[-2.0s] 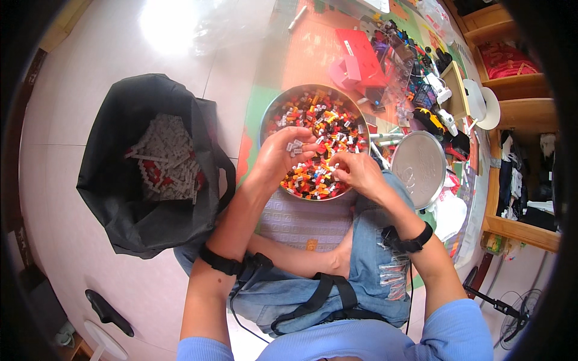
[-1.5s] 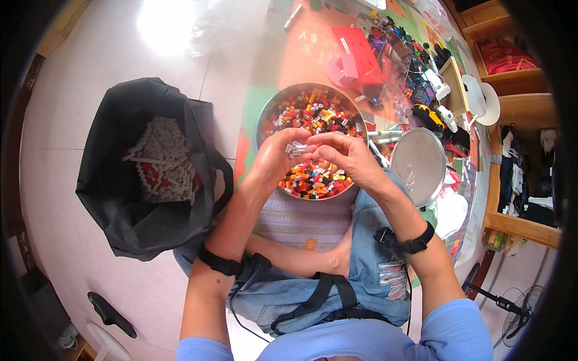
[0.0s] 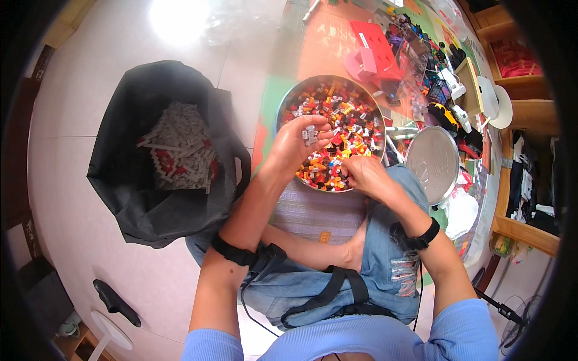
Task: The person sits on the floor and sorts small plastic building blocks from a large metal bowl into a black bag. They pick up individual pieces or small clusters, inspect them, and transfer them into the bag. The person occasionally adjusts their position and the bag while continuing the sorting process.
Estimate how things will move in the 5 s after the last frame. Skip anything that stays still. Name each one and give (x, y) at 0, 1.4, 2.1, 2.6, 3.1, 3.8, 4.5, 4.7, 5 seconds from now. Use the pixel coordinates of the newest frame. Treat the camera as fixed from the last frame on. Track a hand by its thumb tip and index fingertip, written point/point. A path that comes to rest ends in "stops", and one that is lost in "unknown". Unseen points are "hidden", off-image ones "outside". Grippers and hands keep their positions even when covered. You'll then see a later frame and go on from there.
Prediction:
handful of small gray blocks: (310, 135) (306, 132) (307, 135) (310, 130) (310, 133) (306, 134) (299, 129) stops
left hand: (310, 116)/(322, 119) (306, 115)/(317, 115) (314, 119)/(319, 115) (325, 121)/(329, 120) (332, 130)/(330, 128) (307, 112)/(321, 118) (298, 111)/(310, 112) stops
right hand: (352, 175)/(350, 171) (336, 136)/(335, 134) (338, 134)/(338, 132) (333, 128)/(335, 121) (354, 111)/(354, 106) (343, 105)/(344, 98) (364, 124)/(348, 122) (364, 122)/(343, 123) (354, 137)/(341, 127)

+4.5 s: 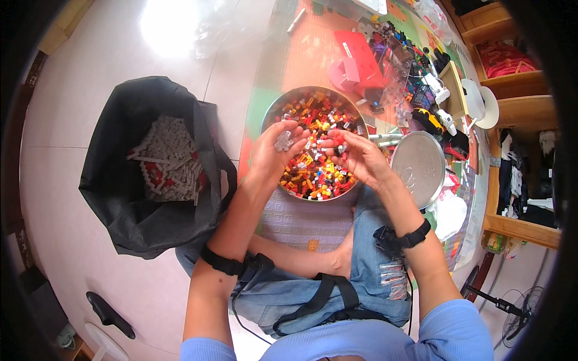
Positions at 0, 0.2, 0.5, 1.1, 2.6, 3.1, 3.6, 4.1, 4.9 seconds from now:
handful of small gray blocks: (284, 141) (285, 141) (286, 142) (298, 150) (285, 140) stops
left hand: (282, 123)/(294, 123) (284, 123)/(296, 124) (285, 124)/(296, 124) (295, 130)/(312, 132) (278, 121)/(292, 121) (281, 122)/(295, 122) stops
right hand: (347, 134)/(331, 132) (347, 132)/(326, 133) (337, 147)/(325, 137) (324, 148)/(315, 126) (327, 150)/(330, 141) (339, 146)/(334, 143) (324, 151)/(327, 145) (321, 132)/(316, 122) (330, 149)/(321, 146)

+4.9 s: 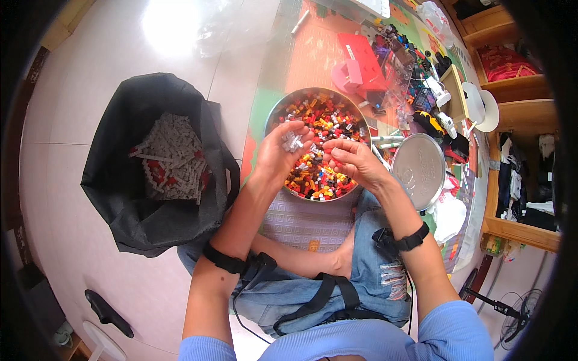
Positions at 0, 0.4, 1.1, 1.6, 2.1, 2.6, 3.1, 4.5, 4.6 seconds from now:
black fabric bag: (158, 165) (158, 165) (158, 165) (158, 165) (158, 165) (158, 165) (158, 165) (167, 173) (167, 175)
left hand: (289, 123)/(301, 123) (289, 123)/(302, 123) (288, 124)/(304, 122) (286, 123)/(300, 121) (290, 122)/(302, 121) (287, 122)/(300, 121) (287, 121)/(300, 120) (111, 161)/(110, 151) (112, 163)/(110, 153)
right hand: (334, 149)/(325, 146) (339, 147)/(322, 141) (330, 132)/(317, 124) (344, 157)/(335, 144) (357, 140)/(347, 135) (316, 163)/(310, 157) (324, 164)/(324, 158) (428, 208)/(424, 204) (427, 210)/(424, 206)

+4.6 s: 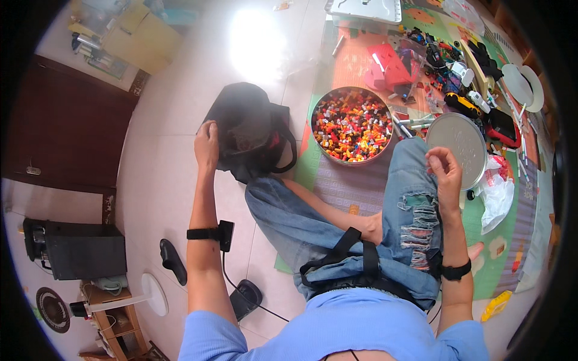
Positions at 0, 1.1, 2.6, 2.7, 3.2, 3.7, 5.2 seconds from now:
black fabric bag: (247, 132) (240, 128) (216, 144) stops
left hand: (217, 122)/(216, 122) (207, 137)/(207, 140) (386, 165)/(385, 163) (390, 172)/(388, 171) (428, 97)/(433, 94) (382, 112)/(387, 109) (370, 105)/(375, 102)
right hand: (433, 156)/(430, 154) (422, 162)/(420, 160) (337, 168)/(311, 181) (324, 196)/(302, 207) (322, 231)/(318, 228) (332, 232)/(330, 221) (326, 233)/(331, 220)

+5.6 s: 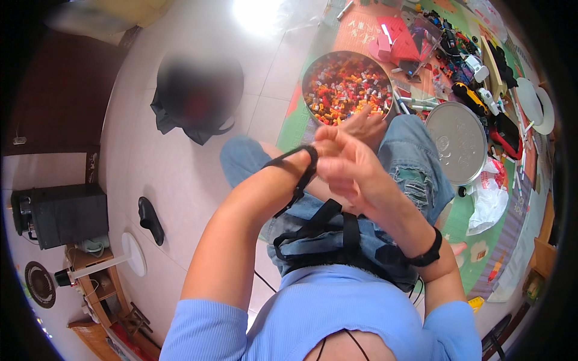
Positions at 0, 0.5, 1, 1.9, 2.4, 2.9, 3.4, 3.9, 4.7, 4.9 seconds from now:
left hand: (372, 133)/(375, 129) (402, 82)/(409, 83) (386, 122)/(384, 121) (396, 150)/(393, 149) (374, 150)/(375, 147) (410, 196)/(419, 182) (408, 224)/(425, 216) (402, 226)/(416, 221) (408, 220)/(410, 211) (401, 219)/(411, 201)
right hand: (325, 164)/(316, 140) (315, 208)/(306, 205) (324, 213)/(318, 211) (300, 188)/(304, 160) (323, 157)/(318, 144) (331, 122)/(336, 119) (332, 150)/(337, 145) (322, 142)/(322, 140) (328, 143)/(334, 142) (331, 137)/(334, 135)

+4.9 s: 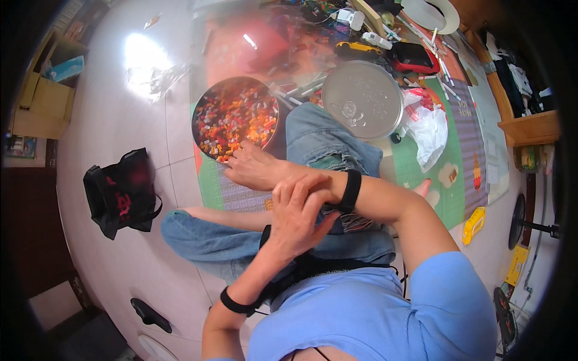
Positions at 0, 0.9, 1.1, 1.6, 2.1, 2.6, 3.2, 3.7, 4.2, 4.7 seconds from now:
left hand: (332, 212)/(328, 193) (347, 205)/(341, 189) (351, 223)/(349, 209) (376, 240)/(383, 209) (344, 215)/(346, 205) (346, 218)/(342, 202) (350, 221)/(357, 214) (352, 219)/(352, 212) (353, 215)/(349, 209) (349, 219)/(353, 210)
right hand: (236, 172)/(239, 170) (227, 88)/(222, 93) (229, 101)/(225, 106) (237, 173)/(241, 174) (213, 138)/(209, 143) (237, 109)/(229, 114) (237, 154)/(236, 154) (234, 159)/(235, 157) (240, 165)/(241, 163) (238, 162)/(241, 158)

